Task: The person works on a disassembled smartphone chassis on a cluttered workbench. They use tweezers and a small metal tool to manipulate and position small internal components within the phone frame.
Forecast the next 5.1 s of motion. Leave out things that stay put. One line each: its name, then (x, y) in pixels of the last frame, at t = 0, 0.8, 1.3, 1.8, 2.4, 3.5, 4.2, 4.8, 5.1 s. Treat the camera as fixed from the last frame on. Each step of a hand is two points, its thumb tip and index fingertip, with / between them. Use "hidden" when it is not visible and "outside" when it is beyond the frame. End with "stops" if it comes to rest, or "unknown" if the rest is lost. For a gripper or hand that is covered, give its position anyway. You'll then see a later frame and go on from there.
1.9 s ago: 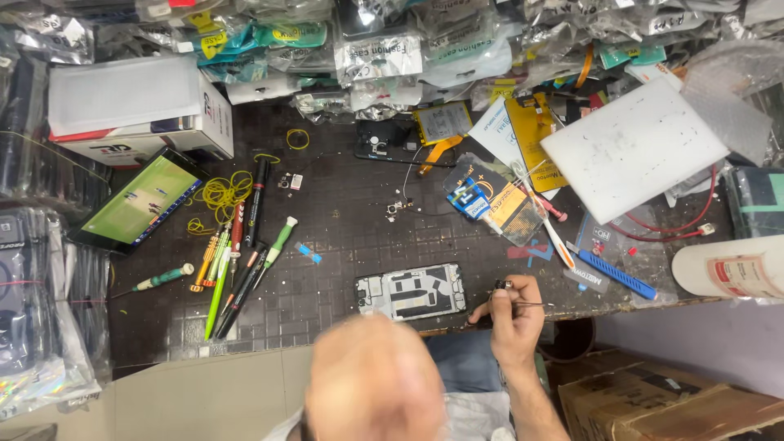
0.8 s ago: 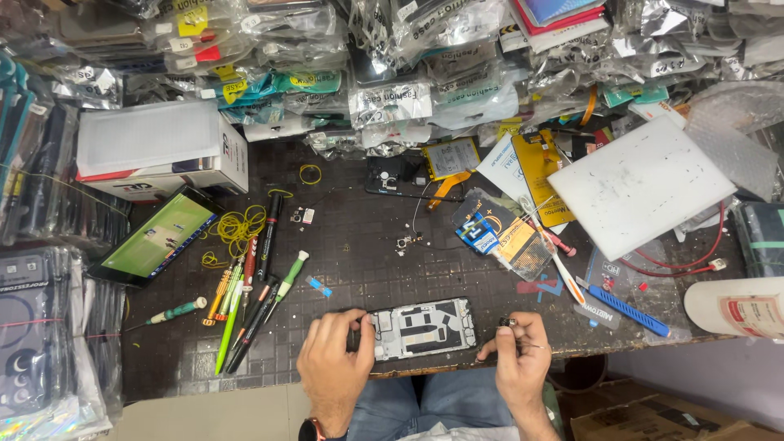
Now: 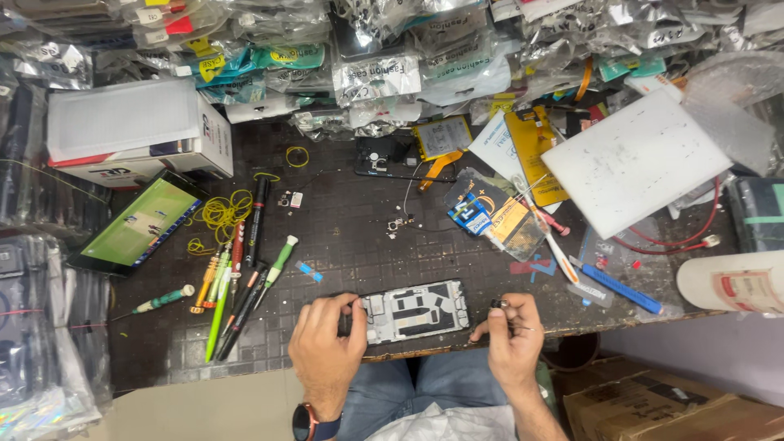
metal tweezers: (522, 327) (524, 326) (526, 323) (510, 280) (492, 272) (466, 298) (506, 254) (517, 261) (517, 261)
small black circuit board: (499, 305) (501, 304) (505, 302) (489, 295) (481, 283) (442, 308) (444, 300) (466, 307) (483, 288)
left hand: (357, 302)/(353, 299) (358, 302)/(355, 298) (360, 306)/(360, 294) (361, 306)/(360, 293) (360, 302)/(360, 291) (436, 310)/(435, 299) (438, 306)/(437, 297) (457, 333)/(454, 318) (453, 331)/(448, 318)
right hand: (497, 308)/(498, 306) (500, 307)/(501, 305) (502, 304)/(503, 301) (504, 299)/(507, 294) (485, 295)/(497, 279) (454, 313)/(460, 308) (513, 281)/(525, 265) (472, 310)/(477, 289) (485, 298)/(488, 271)

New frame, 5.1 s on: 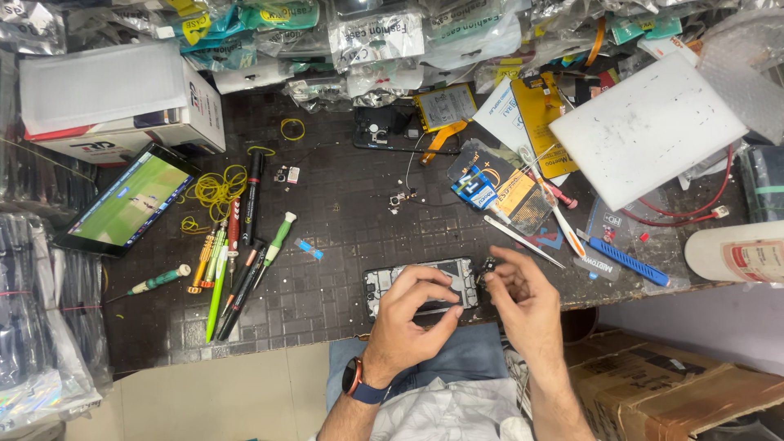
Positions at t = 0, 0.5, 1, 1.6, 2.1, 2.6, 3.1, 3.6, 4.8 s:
small black circuit board: (486, 268) (473, 271) (471, 270) (470, 268) (475, 267) (471, 268) (487, 263) (507, 257) (494, 255)
left hand: (455, 312)/(451, 298) (454, 311)/(451, 299) (454, 312)/(451, 300) (453, 312)/(452, 300) (451, 312)/(450, 299) (451, 313)/(452, 299) (449, 313)/(450, 301) (432, 315)/(433, 309) (419, 317)/(420, 311)
right hand: (487, 278)/(492, 251) (479, 275)/(471, 252) (478, 277)/(477, 254) (476, 277)/(478, 255) (473, 276)/(476, 254) (467, 279)/(478, 258) (491, 271)/(497, 256) (514, 262)/(520, 251) (501, 260)/(505, 250)

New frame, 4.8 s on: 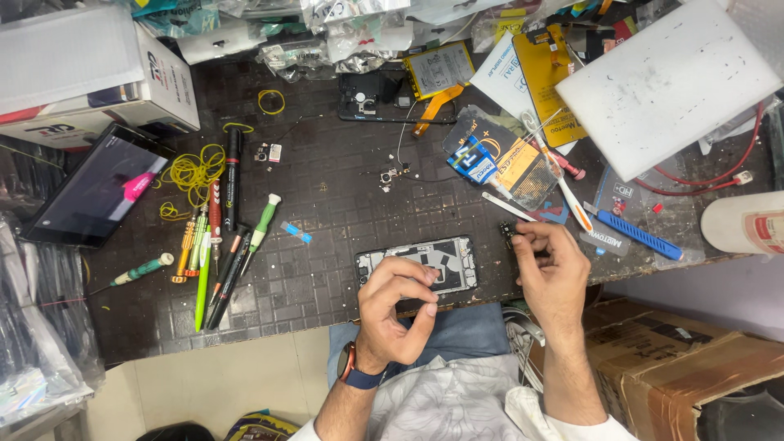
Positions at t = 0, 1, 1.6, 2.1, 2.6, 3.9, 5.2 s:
small black circuit board: (507, 233) (532, 232) (531, 229) (527, 239) (517, 238) (467, 252) (465, 254)
left hand: (429, 302)/(430, 296) (406, 319)/(406, 315) (366, 327)/(363, 317) (332, 263)/(332, 259) (344, 257)/(344, 255) (347, 254)/(346, 253) unknown
right hand: (516, 238)/(519, 227) (536, 231)/(535, 229) (538, 234)/(532, 215) (532, 239)/(530, 224) (522, 236)/(526, 227) (470, 233)/(467, 225) (478, 232)/(474, 226)

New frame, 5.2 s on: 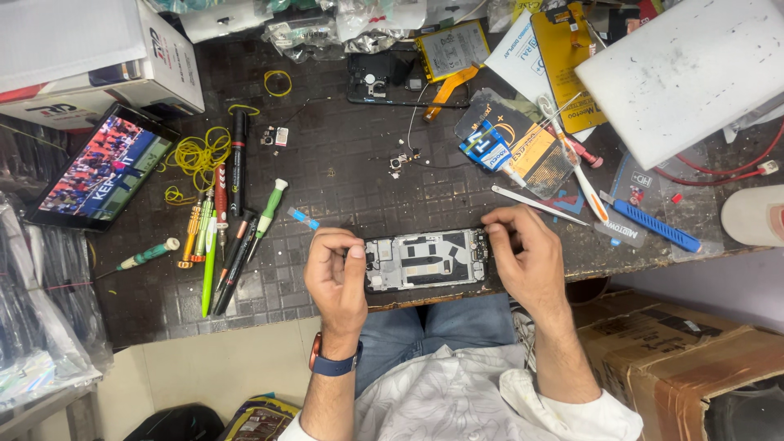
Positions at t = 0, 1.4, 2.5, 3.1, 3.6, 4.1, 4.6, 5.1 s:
right hand: (494, 225)/(490, 220) (482, 265)/(477, 225) (517, 230)/(507, 221) (516, 230)/(510, 223) (511, 232)/(505, 226) stops

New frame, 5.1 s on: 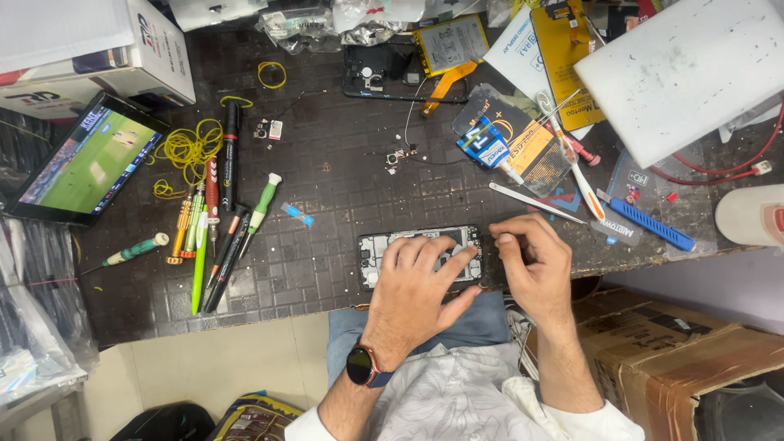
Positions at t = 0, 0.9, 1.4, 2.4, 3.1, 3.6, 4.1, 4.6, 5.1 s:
left hand: (477, 293)/(472, 249) (477, 290)/(472, 254) (478, 292)/(471, 250) (478, 294)/(469, 252) (480, 293)/(472, 252) (475, 289)/(467, 250) (459, 186)/(449, 165) (470, 169)/(462, 166) (471, 170)/(461, 167)

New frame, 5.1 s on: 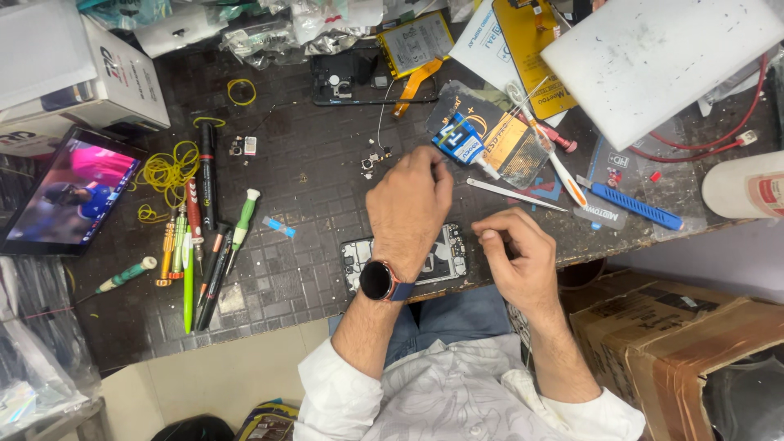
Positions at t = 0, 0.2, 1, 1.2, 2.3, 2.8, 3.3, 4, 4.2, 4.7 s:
thin black antenna cable: hidden hidden (426, 185) hidden hidden (439, 278) (460, 282) (461, 268) (460, 277) (448, 282)
left hand: (441, 164)/(431, 162) (450, 165)/(440, 157) (421, 195)/(416, 188) (415, 213)/(410, 206) (405, 260)/(401, 251) (434, 288)/(427, 281) (428, 292)/(422, 284) (414, 296)/(404, 290) (410, 298)/(399, 294) (391, 300)/(383, 296)
right hand: (487, 230)/(479, 225) (487, 230)/(479, 225) (463, 250)/(456, 235) (465, 250)/(459, 237) (461, 267)/(463, 235) (444, 280)/(447, 269) (482, 284)/(492, 281) (541, 246)/(540, 248) (537, 244)/(538, 246) (514, 256)/(517, 257)

